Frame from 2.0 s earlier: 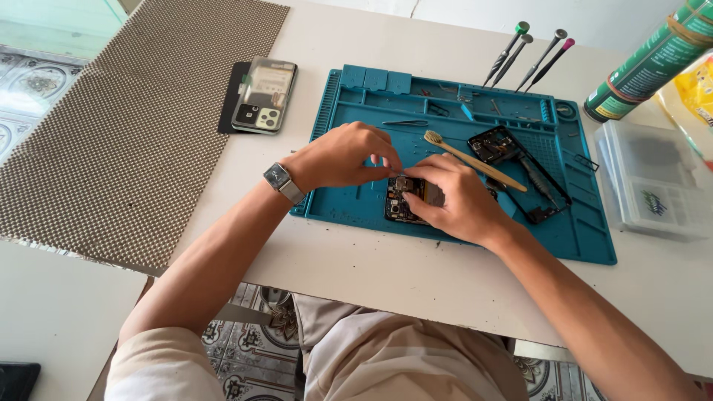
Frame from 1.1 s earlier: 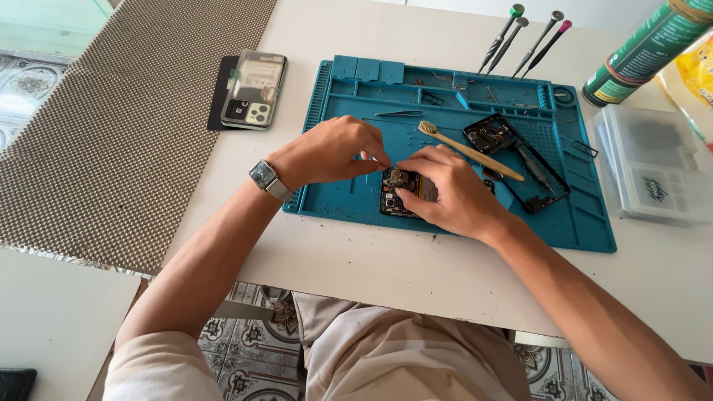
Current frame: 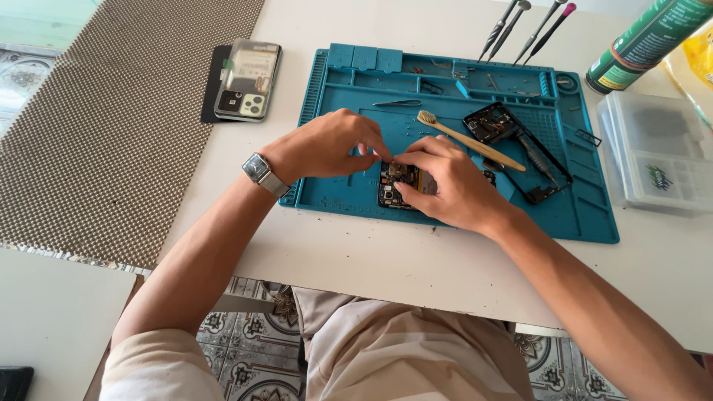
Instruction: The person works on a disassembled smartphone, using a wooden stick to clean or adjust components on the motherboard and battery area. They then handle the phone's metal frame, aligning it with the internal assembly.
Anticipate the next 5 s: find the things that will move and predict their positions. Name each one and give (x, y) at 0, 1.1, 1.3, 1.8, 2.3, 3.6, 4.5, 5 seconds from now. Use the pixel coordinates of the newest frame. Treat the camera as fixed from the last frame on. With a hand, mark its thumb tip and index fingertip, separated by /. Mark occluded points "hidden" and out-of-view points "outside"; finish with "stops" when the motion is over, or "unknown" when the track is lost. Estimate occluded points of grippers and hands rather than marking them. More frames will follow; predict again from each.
right hand: (398, 190)/(396, 166) (392, 188)/(391, 166) (392, 187)/(390, 167) (384, 191)/(391, 169) (391, 194)/(397, 166) stops

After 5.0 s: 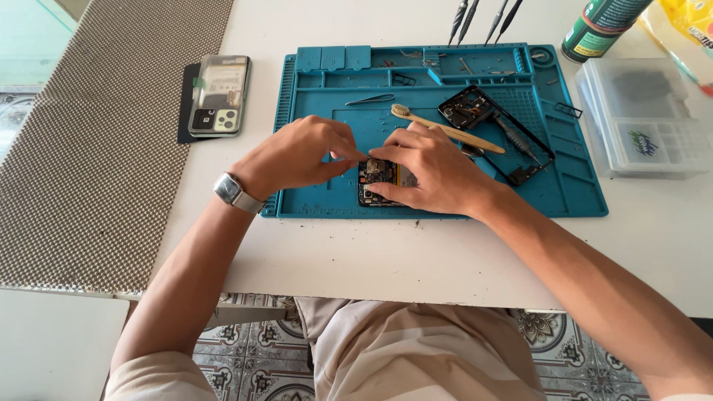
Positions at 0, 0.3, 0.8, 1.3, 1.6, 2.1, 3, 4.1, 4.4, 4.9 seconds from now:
right hand: (373, 194)/(375, 160) (373, 194)/(375, 161) (373, 192)/(375, 160) (373, 193)/(374, 159) (372, 192)/(371, 157) (369, 192)/(374, 162) (368, 189)/(374, 161) (371, 149)/(377, 152) (368, 162)/(367, 158) (371, 162)/(373, 159)

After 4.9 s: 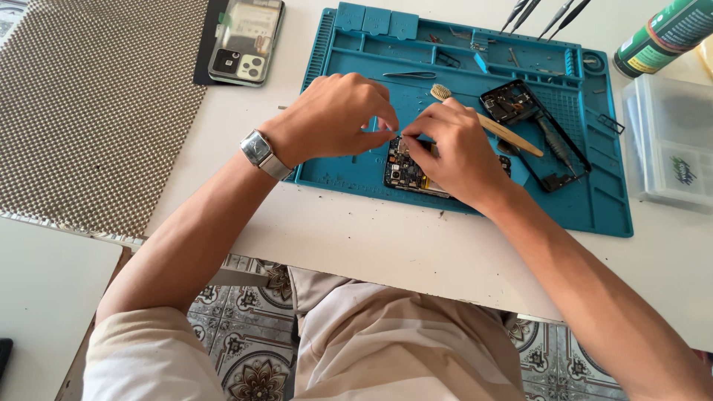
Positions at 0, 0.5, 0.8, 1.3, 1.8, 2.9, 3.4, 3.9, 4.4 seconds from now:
right hand: (406, 141)/(408, 138) (404, 143)/(409, 136) (405, 143)/(413, 138) (407, 143)/(411, 138) (406, 143)/(411, 141) (407, 144)/(415, 141) (408, 145)/(414, 144) (410, 146)/(412, 137) (415, 153)/(415, 142)

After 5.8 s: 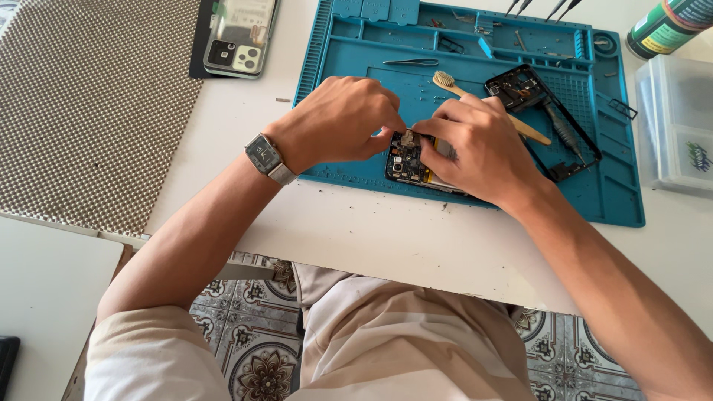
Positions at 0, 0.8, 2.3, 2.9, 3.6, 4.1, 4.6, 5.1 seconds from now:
left hand: (384, 131)/(396, 134) (386, 133)/(391, 139) (391, 133)/(402, 130) (390, 135)/(394, 134) (391, 137)/(390, 138) (389, 135)/(394, 135) (390, 135)/(402, 128) (416, 142)/(410, 125)
right hand: (423, 144)/(417, 135) (421, 148)/(420, 137) (425, 144)/(420, 131) (426, 144)/(419, 138) (429, 150)/(423, 139) (432, 150)/(424, 142) (421, 173)/(437, 127) (421, 172)/(434, 130)

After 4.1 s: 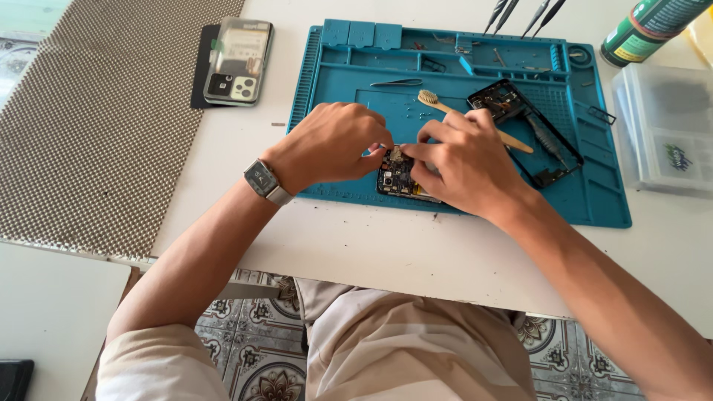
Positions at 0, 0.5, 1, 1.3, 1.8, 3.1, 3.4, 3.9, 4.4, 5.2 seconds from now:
left hand: (376, 151)/(381, 151) (377, 151)/(388, 144) (400, 156)/(394, 140) (396, 165)/(387, 145) (392, 165)/(388, 155) (398, 159)/(392, 156) (399, 157)/(395, 156) (391, 151)/(394, 151) stops
right hand: (418, 162)/(410, 155) (409, 185)/(421, 141) (409, 184)/(418, 144) (405, 192)/(420, 147) (407, 188)/(422, 151) (419, 161)/(421, 153) (414, 161)/(422, 153) (416, 158)/(419, 152) (416, 158)/(416, 148) (412, 156)/(407, 148)

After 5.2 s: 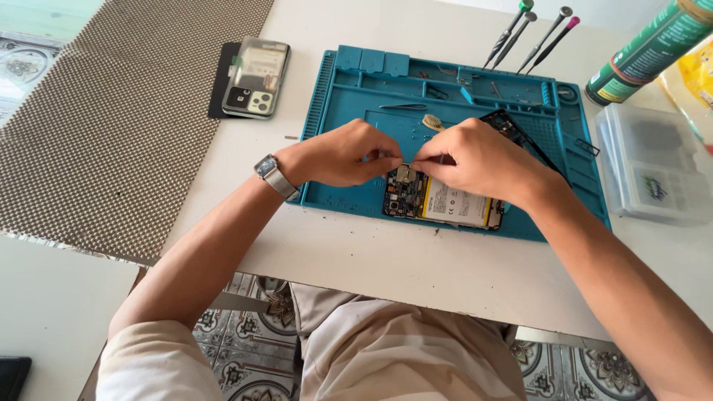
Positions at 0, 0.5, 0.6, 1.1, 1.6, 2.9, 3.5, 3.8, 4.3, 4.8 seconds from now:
opened smartphone with exposed battery: (443, 198) (443, 198) (444, 199) (446, 197) (448, 198) (442, 180) (453, 180) stops
wooden toothbrush: (471, 146) (471, 146) (471, 146) (471, 146) (471, 146) (471, 146) (493, 131) (545, 87) (568, 118) (570, 113)
left hand: (397, 166)/(401, 166) (397, 166)/(401, 166) (398, 164)/(402, 167) (399, 160)/(399, 168) (395, 163)/(399, 169) (396, 211)/(392, 148) (408, 205)/(397, 150) (421, 207)/(421, 154) (426, 171)/(423, 137) (418, 153)/(414, 133)
right hand: (420, 172)/(416, 164) (417, 170)/(414, 166) (416, 168)/(416, 166) (417, 169)/(415, 166) (416, 173)/(416, 168) (531, 158)/(532, 119) (526, 144)/(531, 139) (590, 100)/(594, 117) (556, 132)/(572, 124) (553, 158)/(574, 130)

